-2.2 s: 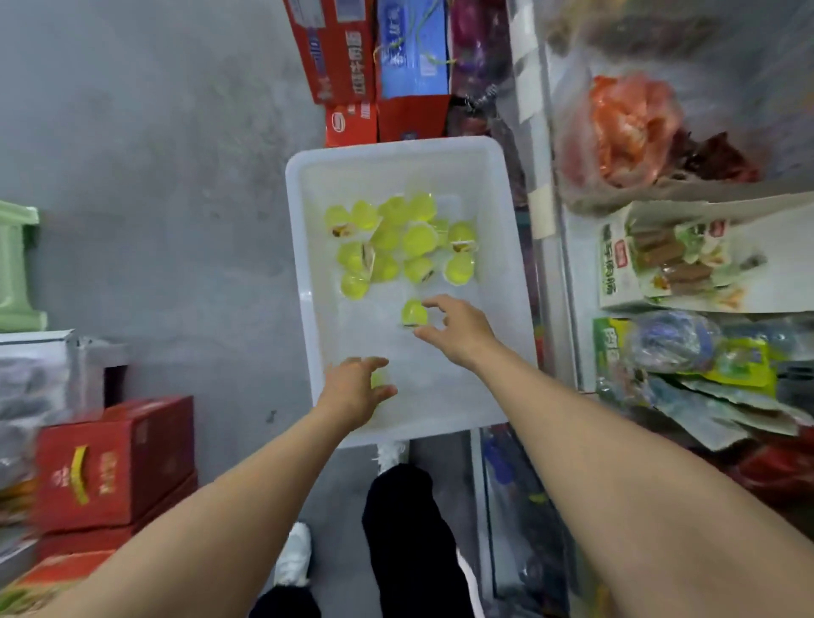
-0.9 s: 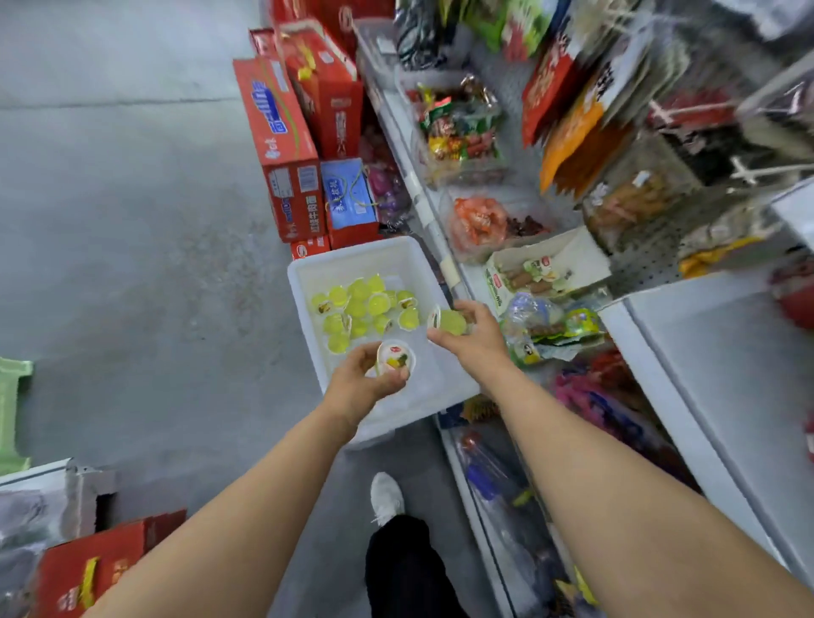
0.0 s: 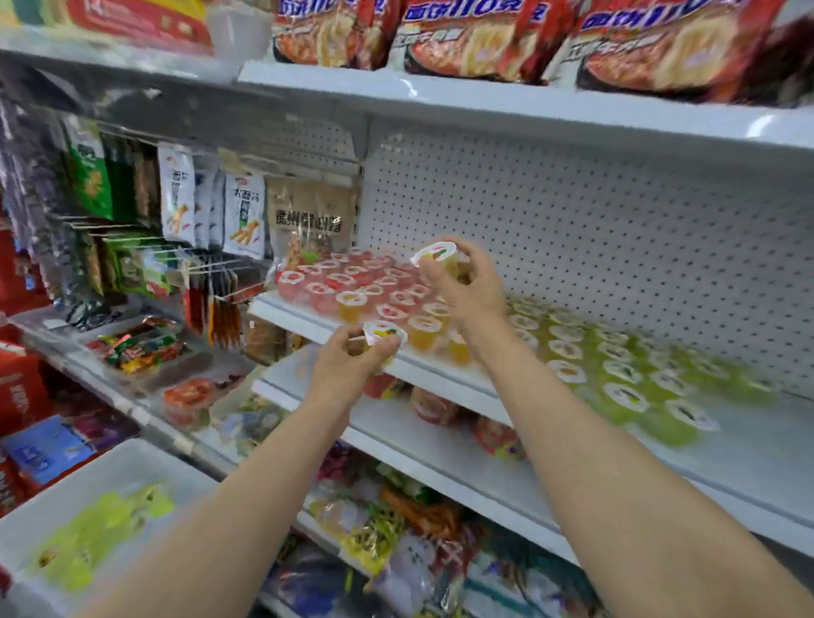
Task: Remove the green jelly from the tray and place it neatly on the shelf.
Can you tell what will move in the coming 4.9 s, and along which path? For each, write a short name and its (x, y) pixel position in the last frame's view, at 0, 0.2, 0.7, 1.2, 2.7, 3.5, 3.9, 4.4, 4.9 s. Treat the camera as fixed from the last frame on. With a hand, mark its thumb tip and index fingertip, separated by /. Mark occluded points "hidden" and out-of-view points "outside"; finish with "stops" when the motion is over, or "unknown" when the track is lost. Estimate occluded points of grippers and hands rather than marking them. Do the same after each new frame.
green jelly cup: (439, 261) (586, 268) (810, 364) (734, 398) (742, 396) (742, 396) hidden hidden hidden
green jelly cup: (383, 339) (524, 342) (725, 368) (737, 359) outside (808, 412) (787, 409) stops
left hand: (398, 334)/(380, 332) (535, 345)/(512, 335) (729, 370)/(688, 356) (737, 363)/(696, 348) (774, 404)/(745, 391) (766, 404)/(742, 380) (644, 318)/(626, 284) (409, 274)/(393, 253) (188, 337)/(171, 318)
right hand: (420, 260)/(439, 246) (566, 269)/(589, 255) (780, 354)/outside (721, 390)/(742, 387) (800, 403)/outside (792, 387)/(812, 387) (701, 310)/(711, 286) (442, 273)/(451, 253) (230, 326)/(248, 310)

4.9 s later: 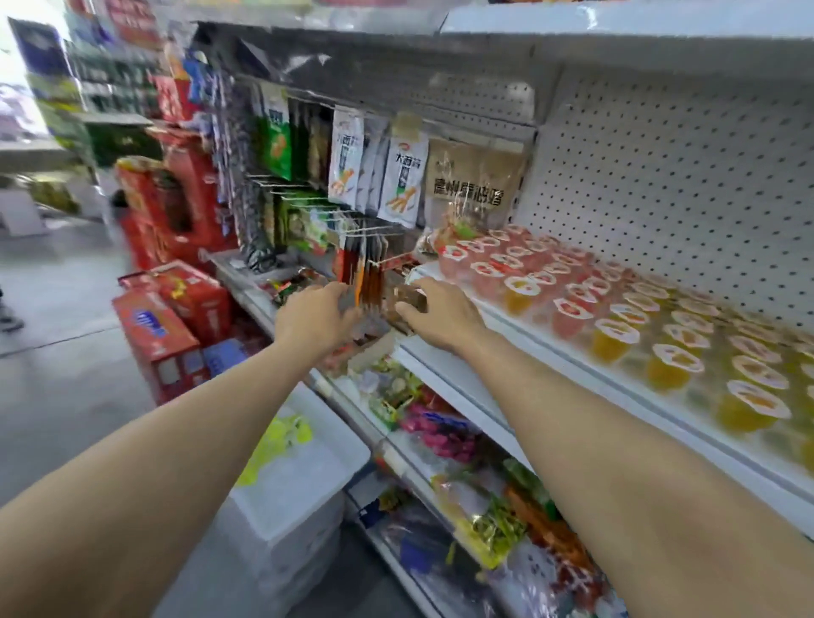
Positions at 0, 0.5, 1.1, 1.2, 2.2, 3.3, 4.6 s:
green jelly cup: hidden hidden (275, 435) (278, 438) (284, 413) (698, 254) outside
green jelly cup: hidden hidden (248, 462) (248, 466) (254, 441) (586, 325) outside
left hand: (360, 307)/(345, 285) (268, 382)/(254, 375) (261, 462)/(239, 462) (263, 464)/(241, 463) (265, 435)/(256, 437) (612, 323)/(583, 307) outside
right hand: (399, 301)/(412, 286) (302, 367)/(311, 358) (268, 442)/(270, 437) (268, 448)/(269, 444) (278, 412)/(293, 406) (690, 225)/(692, 218) outside

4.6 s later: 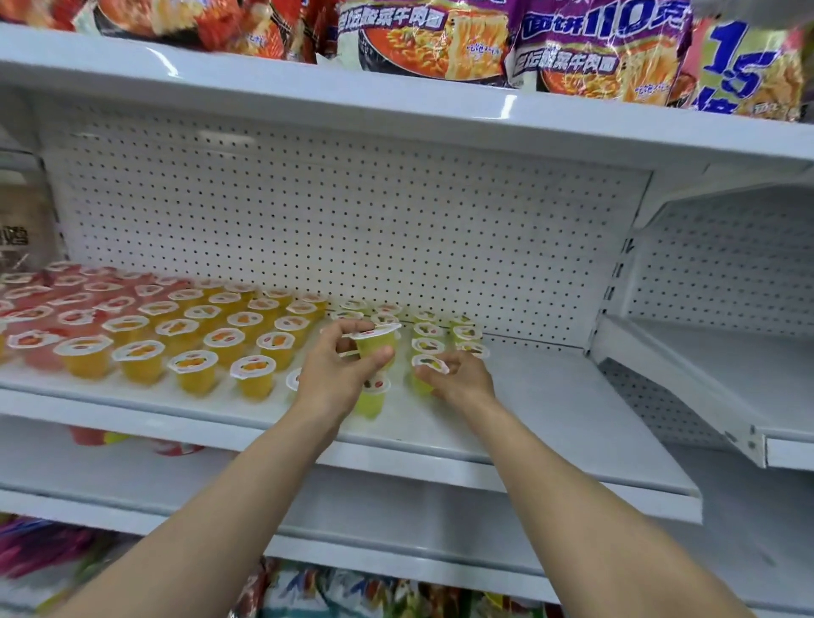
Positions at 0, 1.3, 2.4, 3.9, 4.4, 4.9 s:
green jelly cup: (375, 340) (476, 381) hidden hidden hidden hidden
left hand: (390, 351)/(375, 327) (442, 391)/(432, 363) (161, 283)/(145, 250) outside outside outside
right hand: (412, 368)/(436, 360) (466, 376)/(482, 370) (217, 269)/(242, 251) outside outside outside

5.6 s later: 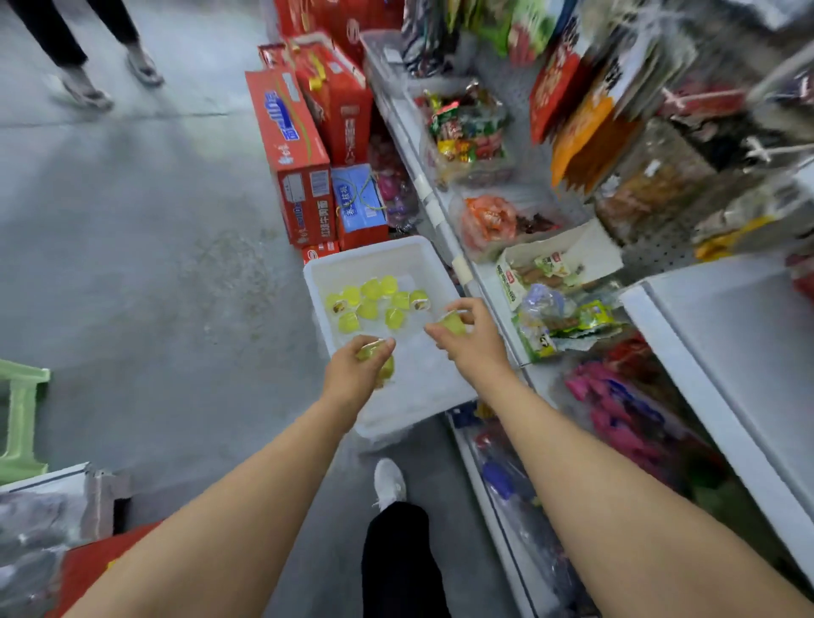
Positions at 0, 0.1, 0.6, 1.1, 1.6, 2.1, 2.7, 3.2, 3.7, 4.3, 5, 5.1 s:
green jelly cup: (454, 324) (476, 338) outside hidden hidden hidden hidden hidden hidden hidden hidden hidden
green jelly cup: (378, 359) (389, 379) outside hidden hidden hidden hidden hidden hidden hidden hidden hidden
left hand: (394, 340)/(387, 347) (408, 349)/(402, 358) outside unknown
right hand: (420, 325)/(443, 311) (446, 330)/(475, 321) unknown

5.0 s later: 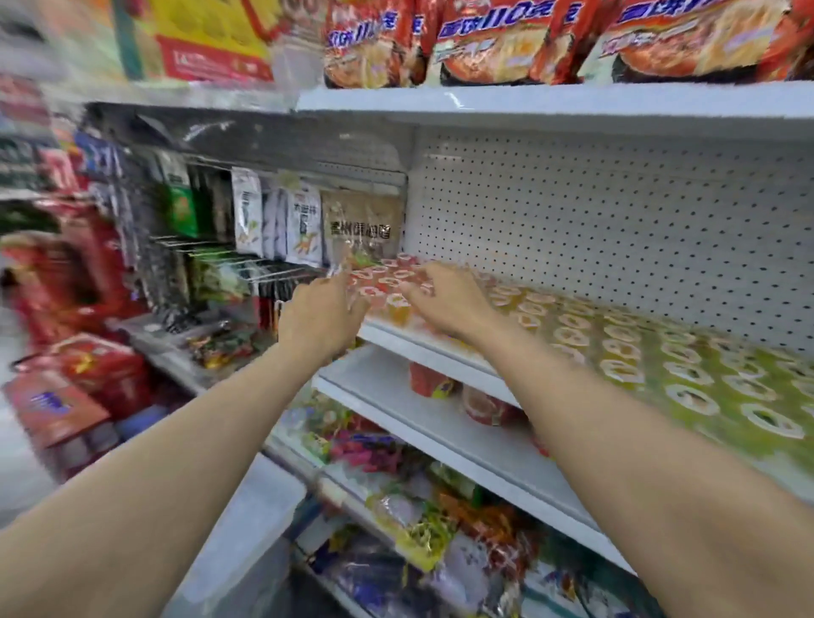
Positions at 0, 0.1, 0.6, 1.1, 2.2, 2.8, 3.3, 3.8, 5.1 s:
green jelly cup: hidden hidden hidden (194, 462) (225, 523) (219, 470) (283, 350) (569, 284) outside
green jelly cup: hidden hidden hidden hidden (194, 535) (178, 491) (245, 389) (519, 330) outside
left hand: (366, 295)/(347, 279) (318, 303)/(304, 294) (174, 371)/(162, 372) (172, 475)/(157, 478) (200, 528)/(193, 529) (185, 471)/(183, 478) (257, 366)/(256, 370) (549, 311)/(526, 305) outside
right hand: (401, 284)/(416, 276) (352, 292)/(370, 286) (212, 356)/(229, 349) (210, 446)/(221, 445) (215, 519)/(224, 520) (212, 460)/(224, 465) (283, 334)/(298, 336) (559, 265)/(573, 262) outside

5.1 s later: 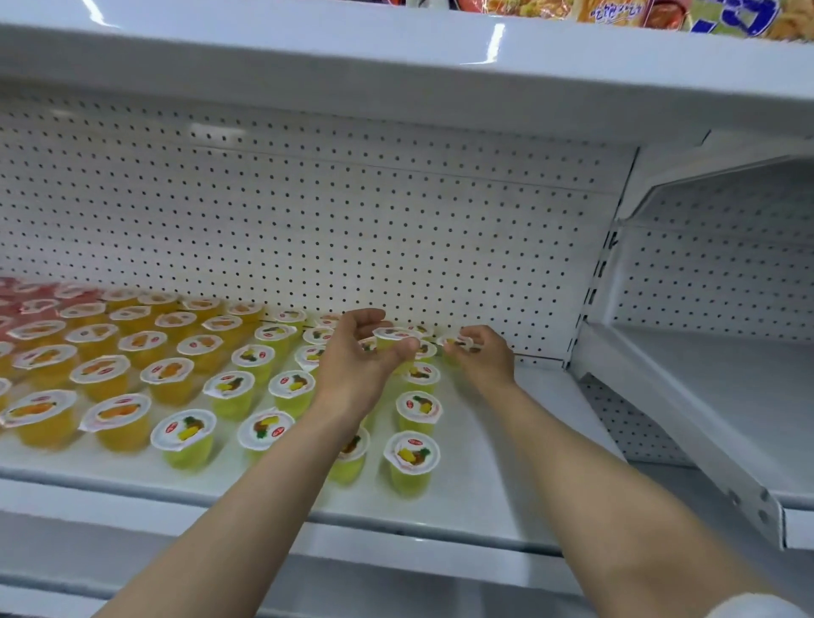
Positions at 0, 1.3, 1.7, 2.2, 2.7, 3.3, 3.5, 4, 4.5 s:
green jelly cup: (392, 345) (492, 323) (511, 338) (507, 349) hidden hidden hidden hidden hidden
left hand: (417, 339)/(385, 311) (508, 305)/(471, 290) (481, 364)/(469, 334) (482, 368)/(469, 337) (442, 324)/(428, 285) (77, 308)/(42, 284) outside outside outside
right hand: (445, 343)/(460, 335) (506, 309)/(490, 311) (506, 328)/(516, 321) (499, 346)/(511, 338) (469, 303)/(485, 286) (134, 282)/(160, 254) outside outside outside

